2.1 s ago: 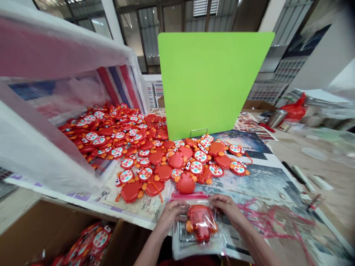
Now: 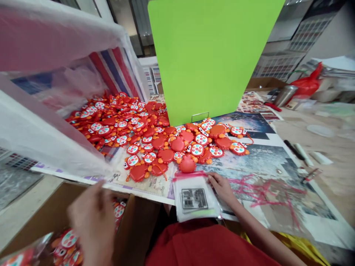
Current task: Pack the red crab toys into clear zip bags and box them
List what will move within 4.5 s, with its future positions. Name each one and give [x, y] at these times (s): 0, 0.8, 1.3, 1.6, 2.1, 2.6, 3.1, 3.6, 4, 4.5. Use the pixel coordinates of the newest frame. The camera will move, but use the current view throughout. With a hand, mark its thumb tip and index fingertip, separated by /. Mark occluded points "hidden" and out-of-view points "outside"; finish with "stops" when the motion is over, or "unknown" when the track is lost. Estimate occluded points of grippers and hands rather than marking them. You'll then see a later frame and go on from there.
red crab toy: [187, 164] [186, 164] [197, 162] [206, 181] [206, 185] [211, 145] [213, 179] [213, 159] [205, 169] [196, 173]
left hand: [132, 188]/[131, 179] [191, 181]/[194, 180] [194, 181]/[189, 168] [193, 182]/[190, 168] [193, 181]/[190, 169] [194, 182]/[192, 168] [196, 182]/[188, 167] [192, 181]/[191, 168] [195, 182]/[196, 179] [195, 182]/[196, 183]
right hand: [210, 176]/[206, 176] [188, 165]/[193, 167] [202, 159]/[203, 157] [212, 176]/[207, 171] [213, 176]/[207, 172] [214, 144]/[213, 141] [216, 169]/[211, 164] [220, 155]/[217, 150] [211, 164]/[207, 158] [194, 168]/[191, 165]

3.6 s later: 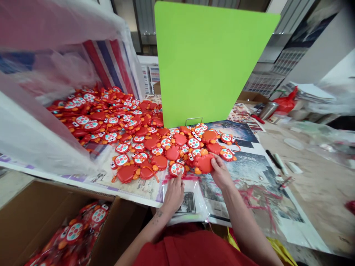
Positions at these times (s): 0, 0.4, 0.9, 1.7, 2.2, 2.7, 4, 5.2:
red crab toy: [205, 163] [196, 173] [187, 176] [187, 187] [187, 200] [187, 204] [186, 197] [183, 196]
left hand: [182, 185]/[182, 171] [185, 186]/[186, 182] [185, 185]/[186, 186] [183, 184]/[183, 184] [179, 182]/[176, 180] [180, 188]/[182, 180] [176, 183]/[173, 183] [172, 184]/[173, 182]
right hand: [212, 159]/[209, 155] [203, 168]/[199, 162] [186, 171]/[183, 168] [194, 177]/[189, 170] [195, 175]/[191, 169] [180, 180]/[174, 173] [205, 172]/[202, 173] [225, 171]/[220, 165]

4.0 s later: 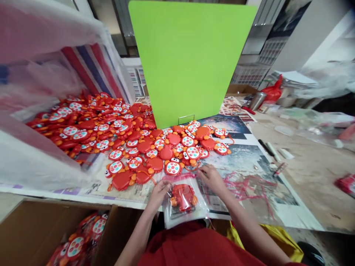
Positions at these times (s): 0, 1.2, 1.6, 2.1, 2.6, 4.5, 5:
clear zip bag: [184, 199] [181, 194] [181, 191] [182, 199] [183, 200] hidden hidden
right hand: [201, 170]/[199, 170] [220, 166]/[215, 161] [206, 165]/[203, 167] [186, 180]/[184, 179] [192, 180]/[190, 179] [191, 175]/[190, 183] [191, 176]/[188, 180]

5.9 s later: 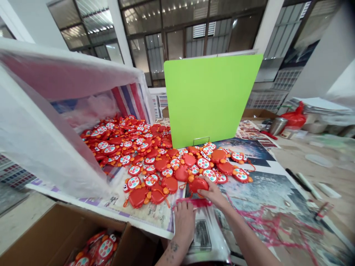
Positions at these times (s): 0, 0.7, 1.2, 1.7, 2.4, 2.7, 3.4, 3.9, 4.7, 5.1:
red crab toy: [199, 185] [218, 199] [209, 193] [195, 202] [195, 197] [195, 195] [197, 209] [201, 219] [204, 225] [202, 230]
left hand: [191, 209]/[191, 207] [193, 210]/[194, 207] [195, 211]/[198, 208] [196, 210]/[197, 211] [196, 208]/[196, 208] [196, 205]/[195, 205] [195, 204]/[195, 204] [200, 209]/[200, 210] [195, 204]/[194, 204] [194, 205]/[200, 206]
right hand: [198, 189]/[196, 179] [218, 191]/[213, 187] [211, 188]/[206, 184] [191, 192]/[185, 190] [208, 199]/[203, 190] [208, 201]/[202, 191] [208, 202]/[202, 202] [207, 198]/[204, 193] [203, 196]/[198, 191] [196, 197]/[189, 192]

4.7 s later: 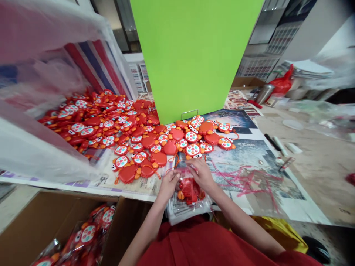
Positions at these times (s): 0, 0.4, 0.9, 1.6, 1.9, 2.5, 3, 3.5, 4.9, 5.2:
red crab toy: [190, 190] [189, 193] [193, 190] [193, 188] [194, 188] [161, 176] hidden hidden hidden hidden
clear zip bag: [189, 192] [188, 196] [190, 191] [191, 190] [191, 189] [161, 178] hidden hidden hidden hidden
red crab toy: [192, 149] [192, 149] [192, 149] [192, 149] [192, 149] [192, 149] [191, 152] [206, 154] [188, 193] [184, 190]
left hand: [182, 174]/[181, 174] [181, 176]/[186, 175] [181, 175]/[180, 174] [179, 176]/[180, 172] [177, 177]/[178, 178] [150, 171]/[149, 165] [157, 179]/[161, 176] [182, 178]/[181, 176] [184, 177]/[185, 179] [174, 173]/[168, 165]
right hand: [189, 167]/[184, 163] [183, 169]/[176, 165] [241, 165]/[236, 162] [202, 172]/[200, 170] [203, 172]/[204, 174] [195, 161]/[193, 159] [188, 160]/[187, 148] [206, 154]/[206, 148] [194, 169]/[188, 162] [192, 168]/[187, 161]

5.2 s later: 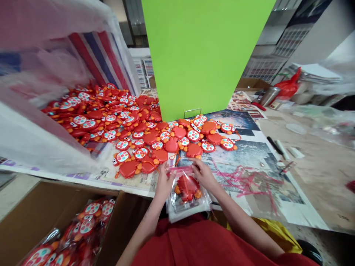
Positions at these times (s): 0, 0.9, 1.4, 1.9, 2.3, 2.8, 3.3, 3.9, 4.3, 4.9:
red crab toy: [187, 187] [188, 193] [189, 189] [191, 190] [190, 191] [181, 185] outside hidden hidden hidden
clear zip bag: [186, 190] [187, 195] [187, 189] [189, 190] [187, 190] [181, 185] outside hidden hidden hidden
red crab toy: [194, 150] [194, 150] [194, 150] [194, 150] [194, 150] [194, 150] [193, 151] [193, 150] [196, 154] [196, 159]
left hand: [175, 171]/[169, 162] [178, 176]/[183, 174] [179, 175]/[183, 174] [182, 174]/[182, 176] [176, 176]/[178, 173] [166, 172]/[166, 170] [124, 180]/[124, 169] [183, 176]/[181, 173] [184, 173]/[183, 172] [185, 176]/[189, 173]
right hand: [193, 166]/[188, 159] [181, 170]/[172, 163] [214, 163]/[211, 163] [205, 169]/[203, 171] [202, 174]/[200, 170] [199, 170]/[196, 170] [193, 152]/[194, 145] [191, 152]/[197, 143] [193, 155]/[198, 148] [198, 160]/[198, 153]

